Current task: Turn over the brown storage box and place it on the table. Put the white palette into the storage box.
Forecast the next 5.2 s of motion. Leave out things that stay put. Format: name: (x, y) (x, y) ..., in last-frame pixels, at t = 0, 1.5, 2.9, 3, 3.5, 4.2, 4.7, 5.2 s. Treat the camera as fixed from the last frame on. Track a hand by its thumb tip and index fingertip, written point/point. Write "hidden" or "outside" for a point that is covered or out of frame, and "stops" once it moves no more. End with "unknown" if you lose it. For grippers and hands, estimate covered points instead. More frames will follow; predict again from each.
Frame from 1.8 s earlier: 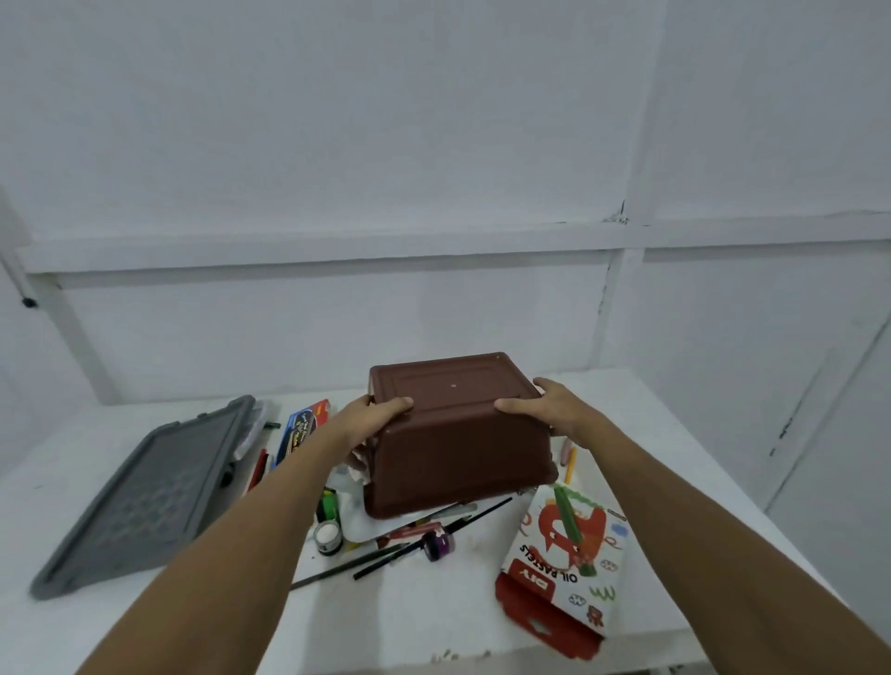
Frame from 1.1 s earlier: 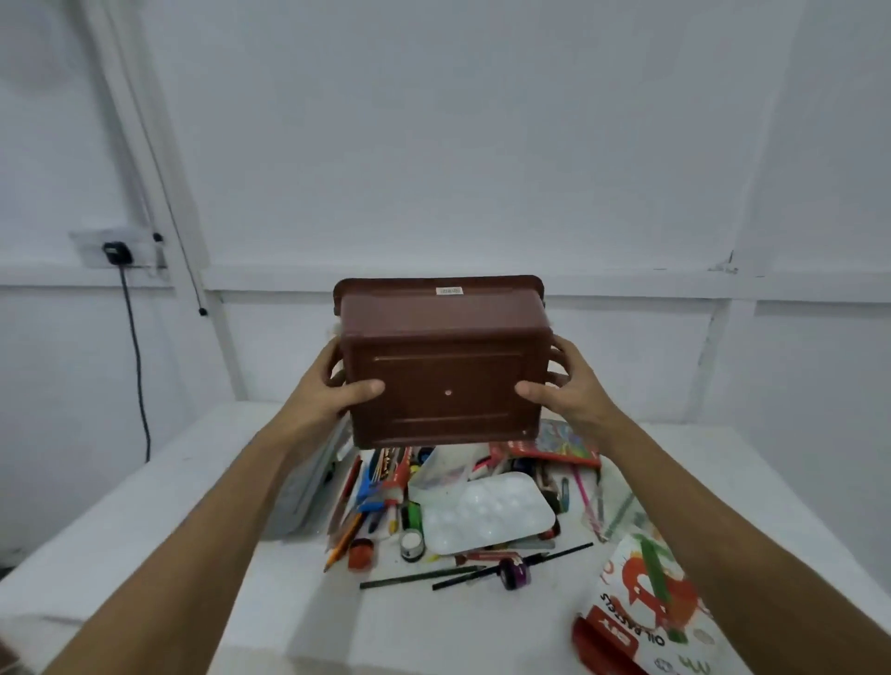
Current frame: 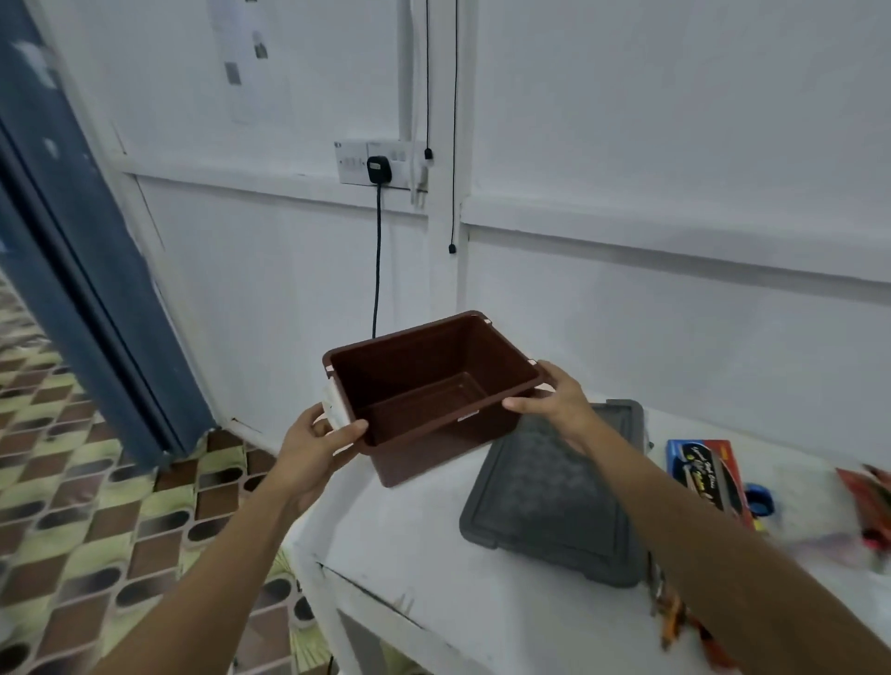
brown storage box: (432, 395) (475, 391) (490, 380) stops
gray storage box lid: (557, 490) (557, 490) (557, 490) (557, 490) (611, 503) (701, 468) (538, 384) (442, 453)
left hand: (366, 430)/(347, 407) (414, 391)/(410, 381) (422, 357)/(420, 348) (432, 346)/(423, 331) (553, 491)/(532, 482) (683, 384)/(646, 399) (486, 311)/(496, 308) (362, 465)/(375, 410)
right hand: (505, 409)/(519, 378) (516, 397)/(526, 372) (539, 405)/(565, 388) (549, 408)/(579, 379) (679, 497)/(703, 491) (782, 459)/(779, 401) (615, 485)/(607, 371) (571, 523)/(577, 425)

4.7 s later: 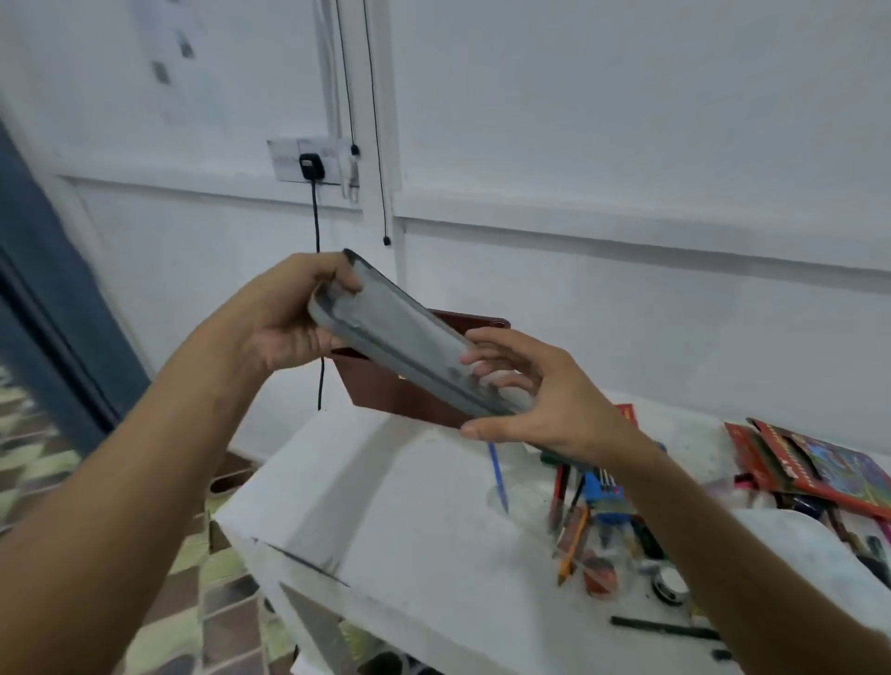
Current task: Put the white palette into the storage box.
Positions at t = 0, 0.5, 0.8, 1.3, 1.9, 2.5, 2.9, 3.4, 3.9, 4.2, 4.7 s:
gray storage box lid: (425, 355) (350, 429) (348, 489) (372, 485) (378, 484) stops
white paint palette: (807, 564) (807, 564) (807, 564) (807, 564) (807, 564) (763, 565) (765, 564) (809, 579) (840, 620) (804, 592) (682, 427)
left hand: (362, 290)/(370, 288) (269, 437)/(289, 389) (282, 481)/(286, 452) (330, 472)/(311, 455) (362, 459)/(345, 413) (685, 530)/(664, 526) (731, 578)/(705, 554) (784, 610)/(747, 579) (765, 597)/(747, 594) (726, 573)/(728, 570) (594, 402)/(615, 406)
right hand: (465, 431)/(467, 338) (454, 473)/(482, 395) (436, 522)/(437, 469) (412, 532)/(451, 469) (434, 515)/(466, 463) (807, 591)/(855, 557) (863, 606)/(883, 590) outside outside outside (823, 456)/(777, 447)

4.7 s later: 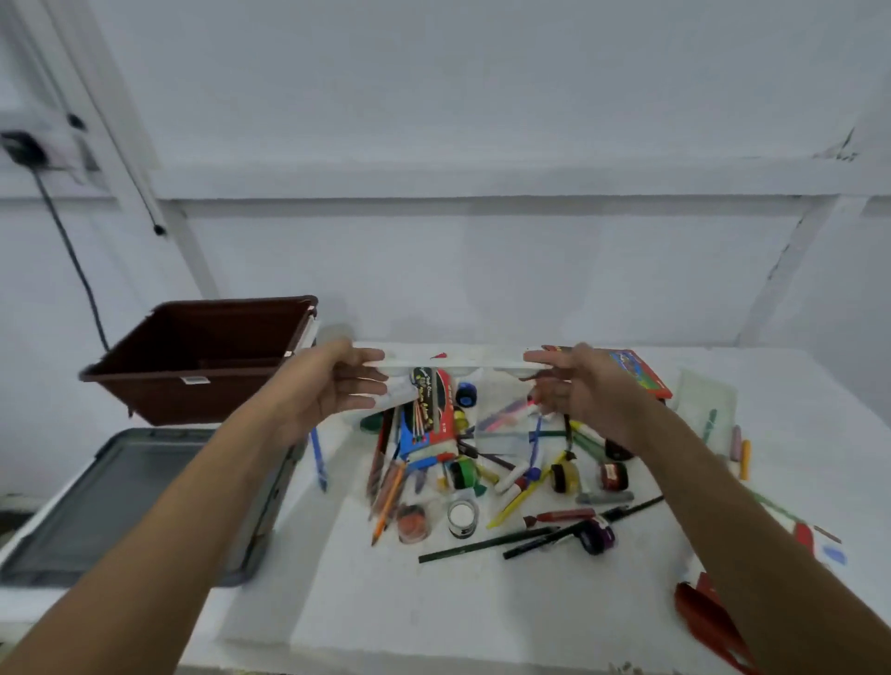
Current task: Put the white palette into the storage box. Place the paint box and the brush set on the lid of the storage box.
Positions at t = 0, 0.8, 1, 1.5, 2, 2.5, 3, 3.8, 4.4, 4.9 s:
white paint palette: (457, 365) (184, 311) (202, 326) (229, 356) (231, 364) (243, 363) stops
blue and red watercolour box: (427, 411) (427, 411) (427, 411) (427, 411) (427, 411) (427, 411) (427, 411) (422, 405) (441, 397) (307, 421)
clear ribbed plastic tray: (350, 462) (350, 462) (350, 462) (350, 462) (350, 462) (350, 462) (350, 462) (349, 479) (344, 452) (211, 488)
left hand: (359, 361)/(382, 360) (133, 338)/(140, 302) (153, 357)/(162, 314) (170, 385)/(192, 352) (184, 381)/(202, 353) (132, 343)/(149, 320) (293, 334)/(305, 318) (366, 437)/(334, 425) (317, 416)/(312, 412) (166, 463)/(168, 459)
right hand: (549, 362)/(522, 363) (234, 348)/(259, 295) (248, 359)/(265, 316) (269, 378)/(286, 346) (252, 371)/(271, 337) (272, 348)/(288, 324) (388, 355)/(391, 345) (430, 427)/(446, 434) (477, 391)/(472, 394) (370, 421)/(355, 419)

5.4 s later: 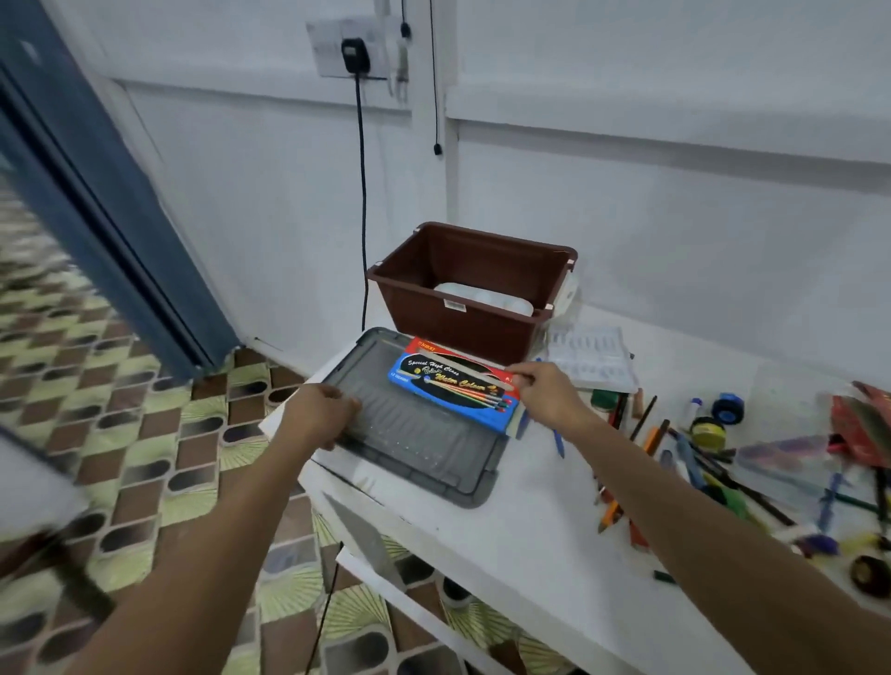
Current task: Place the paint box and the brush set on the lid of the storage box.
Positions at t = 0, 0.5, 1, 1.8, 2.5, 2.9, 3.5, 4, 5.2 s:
blue and red watercolour box: (455, 384) (439, 375) (413, 369) stops
white ribbed plastic tray: (590, 358) (590, 358) (590, 358) (590, 351) (506, 391) (466, 381) (475, 378) (462, 374) (462, 374)
clear paint pot tray: (789, 425) (789, 425) (789, 425) (771, 439) (771, 427) (761, 433) (763, 434) (818, 477) (748, 669)
left hand: (356, 402)/(339, 398) (375, 398)/(348, 416) (517, 369)/(506, 360) (626, 392)/(623, 372) (482, 419)/(486, 404) (426, 425)/(437, 393) (485, 396)/(468, 375) (766, 425)/(734, 390) (629, 582)/(618, 550)
right hand: (517, 375)/(506, 372) (467, 400)/(473, 376) (625, 382)/(628, 372) (819, 463)/(838, 485) (796, 474)/(819, 460) (791, 478)/(801, 469) (797, 484)/(801, 474) outside/(886, 505) outside

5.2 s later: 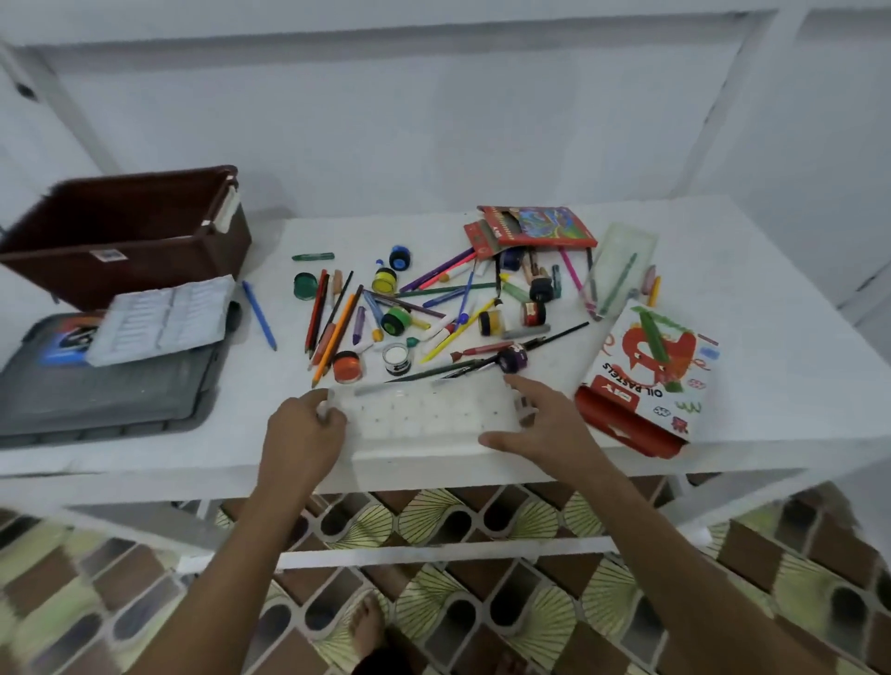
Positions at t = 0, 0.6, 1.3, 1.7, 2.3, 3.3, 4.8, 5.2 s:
clear paint pot tray: (422, 418) (455, 414) stops
translucent greenish plastic lid: (620, 267) (620, 267) (619, 268) (625, 265) (607, 316) hidden hidden (608, 320)
oil pastels box: (650, 379) (650, 379) (643, 381) (657, 372) (688, 359) (554, 263) (174, 307) (176, 311)
red coloured pencil box: (532, 228) (532, 228) (532, 228) (532, 228) (532, 228) (492, 155) (113, 333) (90, 339)
left hand: (329, 407)/(325, 392) (390, 324)/(372, 309) (615, 285)/(591, 279) (624, 291)/(601, 291) (574, 304)/(567, 302) (453, 171)/(462, 174) (74, 330)/(43, 321) (240, 293)/(230, 282)
right hand: (482, 433)/(505, 370) (520, 373)/(547, 335) (668, 373)/(688, 390) (708, 372)/(729, 369) (743, 361)/(749, 358) (599, 252)/(606, 250) (179, 302)/(184, 305) (296, 298)/(307, 280)

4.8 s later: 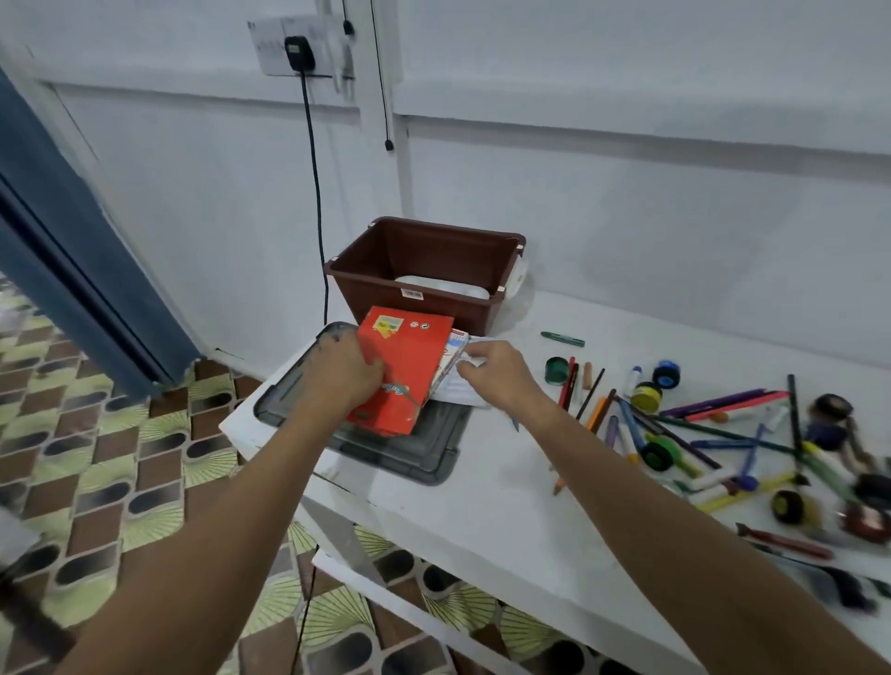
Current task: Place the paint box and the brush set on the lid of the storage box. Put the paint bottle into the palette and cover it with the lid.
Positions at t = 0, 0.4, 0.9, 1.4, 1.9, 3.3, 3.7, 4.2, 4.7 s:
clear paint pot tray: outside outside (748, 604) (731, 597) (740, 588) stops
orange paint pot: (604, 485) (604, 485) (604, 485) (604, 485) (609, 485) (597, 509) stops
white paint pot: (663, 499) (663, 499) (663, 499) (663, 499) (661, 492) (634, 524) stops
left hand: (377, 357)/(354, 339) (536, 381)/(518, 360) (637, 603)/(632, 492) (633, 522)/(599, 456) (636, 477)/(601, 468) (615, 520)/(609, 488) (604, 521)/(606, 494) (611, 518)/(607, 497) (582, 451)/(592, 434)
right hand: (465, 362)/(462, 363) (588, 405)/(593, 384) (807, 622)/(835, 574) (754, 584)/(779, 537) (646, 488)/(669, 474) (630, 537)/(629, 509) (629, 533)/(632, 497) (632, 532)/(637, 501) (645, 497)/(650, 466)

